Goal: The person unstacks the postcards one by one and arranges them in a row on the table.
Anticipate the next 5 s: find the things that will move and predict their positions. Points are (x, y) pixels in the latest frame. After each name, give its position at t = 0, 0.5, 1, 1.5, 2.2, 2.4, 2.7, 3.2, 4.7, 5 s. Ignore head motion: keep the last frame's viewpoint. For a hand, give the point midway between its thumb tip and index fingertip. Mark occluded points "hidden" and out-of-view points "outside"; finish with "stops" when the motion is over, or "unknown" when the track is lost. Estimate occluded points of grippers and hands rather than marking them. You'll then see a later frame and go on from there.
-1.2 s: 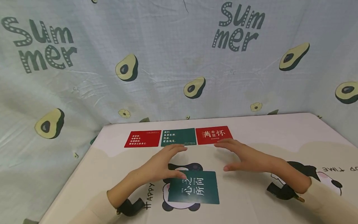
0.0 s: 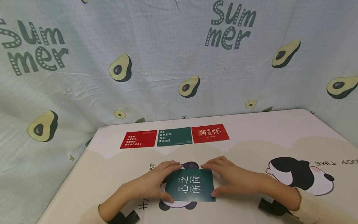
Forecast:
dark green postcard with large white characters: (190, 185) (190, 185) (191, 186) (190, 185) (190, 182) (190, 178) (192, 171) (197, 160) (225, 133) (231, 129)
left hand: (177, 184) (176, 182) (176, 183) (178, 183) (179, 182) (178, 178) (179, 173) (181, 163) (207, 135) (213, 132)
right hand: (203, 180) (202, 183) (200, 184) (200, 183) (199, 182) (199, 180) (201, 175) (206, 162) (234, 136) (239, 132)

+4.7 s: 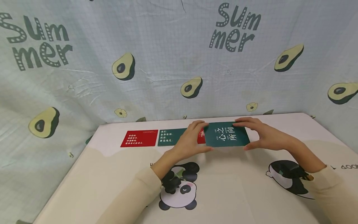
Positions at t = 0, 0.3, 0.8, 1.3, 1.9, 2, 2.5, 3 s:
dark green postcard with large white characters: (227, 134) (232, 131) (240, 129) (245, 131) stops
left hand: (208, 136) (214, 133) (224, 132) (229, 132) stops
right hand: (235, 137) (240, 134) (247, 132) (251, 133) stops

